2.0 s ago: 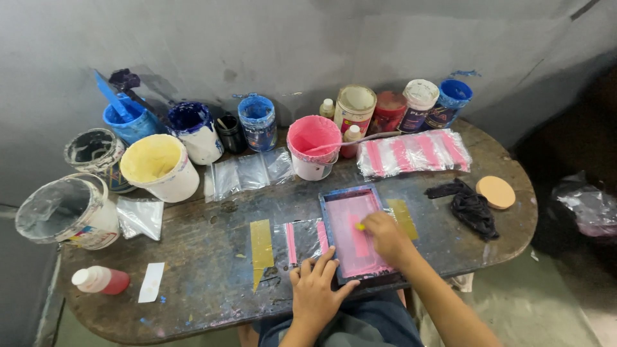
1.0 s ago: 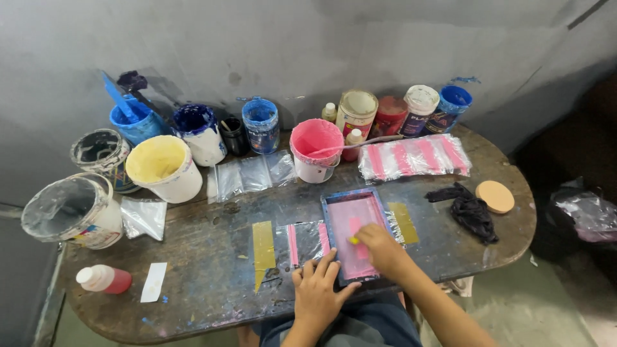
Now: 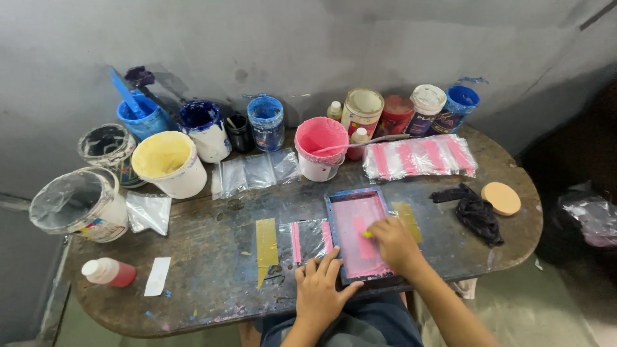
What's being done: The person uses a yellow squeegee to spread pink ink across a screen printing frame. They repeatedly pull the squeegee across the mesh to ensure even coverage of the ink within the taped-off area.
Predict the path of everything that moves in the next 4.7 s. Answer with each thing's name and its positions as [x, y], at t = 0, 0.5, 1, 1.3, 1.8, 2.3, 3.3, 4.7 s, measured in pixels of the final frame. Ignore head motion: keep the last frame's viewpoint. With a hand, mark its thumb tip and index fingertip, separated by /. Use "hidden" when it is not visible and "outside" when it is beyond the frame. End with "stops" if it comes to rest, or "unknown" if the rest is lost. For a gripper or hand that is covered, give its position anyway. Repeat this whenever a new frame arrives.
yellow squeegee: [368, 234] [375, 215] [378, 246] [368, 261] [359, 205] [353, 192] [356, 194] [378, 185]
blue screen printing frame with pink mesh: [363, 235] [363, 235] [363, 235] [363, 235] [363, 235] [363, 235] [369, 235] [392, 228]
left hand: [362, 284]/[339, 265] [361, 284]/[339, 265] [361, 283]/[339, 267] [360, 283]/[339, 267] [360, 285]/[338, 270] [349, 283]/[340, 271] [284, 253]/[283, 240] [282, 255]/[284, 241]
right hand: [373, 236]/[369, 235] [383, 219]/[375, 215] [383, 247]/[380, 249] [378, 269]/[371, 269] [365, 199]/[357, 202] [368, 200]/[360, 192] [363, 282]/[364, 275] [392, 272]/[392, 268]

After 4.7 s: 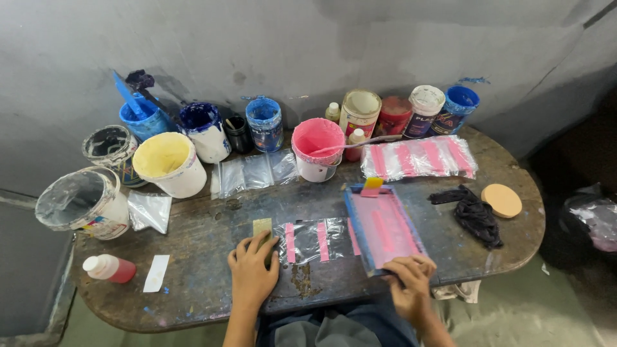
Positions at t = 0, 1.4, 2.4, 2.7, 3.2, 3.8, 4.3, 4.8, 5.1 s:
left hand: [275, 254]/[278, 240] [275, 253]/[277, 241] [329, 275]/[332, 265] [366, 281]/[364, 273] [364, 283]/[366, 274] [363, 283]/[366, 273] [363, 280]/[364, 268] stops
right hand: [384, 273]/[383, 269] [387, 275]/[383, 272] [437, 232]/[431, 224] [427, 227]/[419, 220] [422, 229]/[417, 220] [423, 229]/[417, 220] [432, 222]/[426, 217] [422, 229]/[418, 222] [422, 230]/[418, 223]

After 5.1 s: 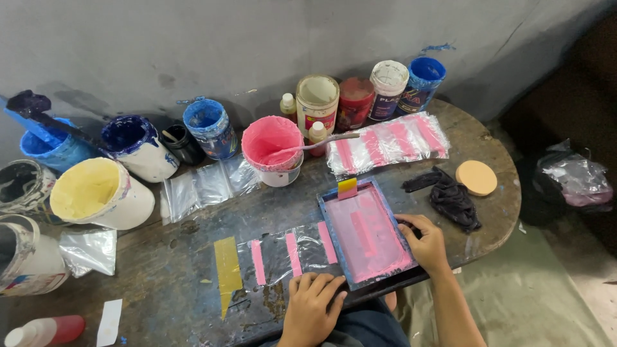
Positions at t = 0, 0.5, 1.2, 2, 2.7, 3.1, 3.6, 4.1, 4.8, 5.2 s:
yellow squeegee: [347, 188] [347, 188] [347, 188] [347, 188] [347, 188] [347, 188] [347, 188] [347, 188] [348, 198] [354, 227]
left hand: [345, 293]/[344, 279] [344, 291]/[343, 277] [342, 291]/[343, 276] [341, 291]/[343, 276] [341, 291]/[344, 278] [340, 292]/[344, 278] [340, 290]/[344, 277] [349, 268]/[335, 236] [347, 256]/[336, 229] [346, 255]/[335, 227]
right hand: [400, 225]/[396, 218] [402, 226]/[398, 218] [401, 227]/[396, 219] [401, 227]/[396, 219] [402, 227]/[397, 219] [401, 226]/[397, 218] [402, 226]/[397, 218] [397, 200]/[391, 193] [365, 197]/[345, 198] [368, 227]/[354, 223]

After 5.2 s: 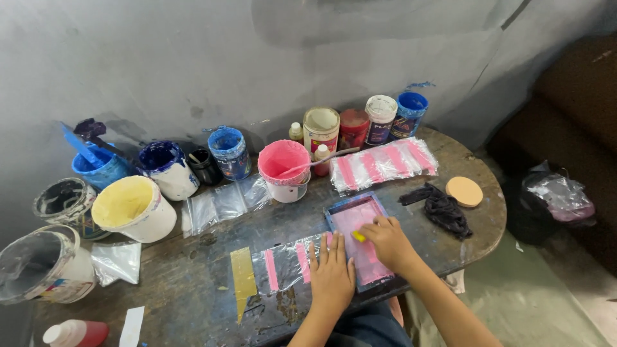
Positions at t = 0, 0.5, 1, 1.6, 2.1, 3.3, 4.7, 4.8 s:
yellow squeegee: [359, 235] [373, 252] [363, 224] [363, 231] [341, 222] [352, 219] [375, 243] [381, 254]
left hand: [352, 259]/[342, 234] [353, 259]/[342, 235] [352, 259]/[341, 235] [352, 259]/[341, 236] [348, 259]/[343, 252] stops
right hand: [371, 235]/[358, 233] [389, 254]/[378, 253] [368, 224]/[361, 224] [376, 231]/[359, 230] [355, 220]/[338, 222] [370, 221]/[350, 220] [387, 242]/[373, 242] [393, 254]/[380, 254]

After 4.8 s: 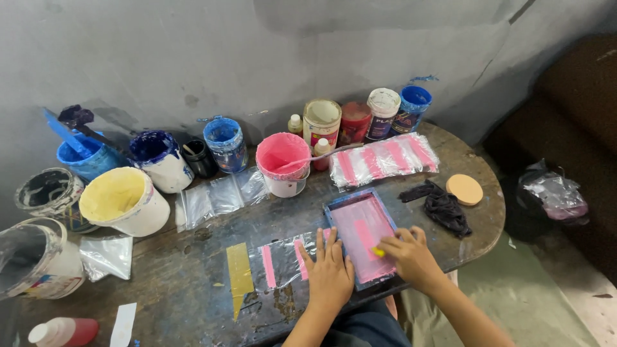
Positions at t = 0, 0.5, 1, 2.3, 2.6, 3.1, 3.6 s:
yellow squeegee: [379, 252] [380, 225] [369, 218] [364, 248] [376, 262] [348, 208] [375, 269]
right hand: [392, 252]/[378, 251] [390, 225]/[378, 225] [378, 218]/[371, 216] [370, 252]/[361, 246] [389, 263]/[377, 260] [361, 212]/[345, 209] [384, 267]/[375, 264]

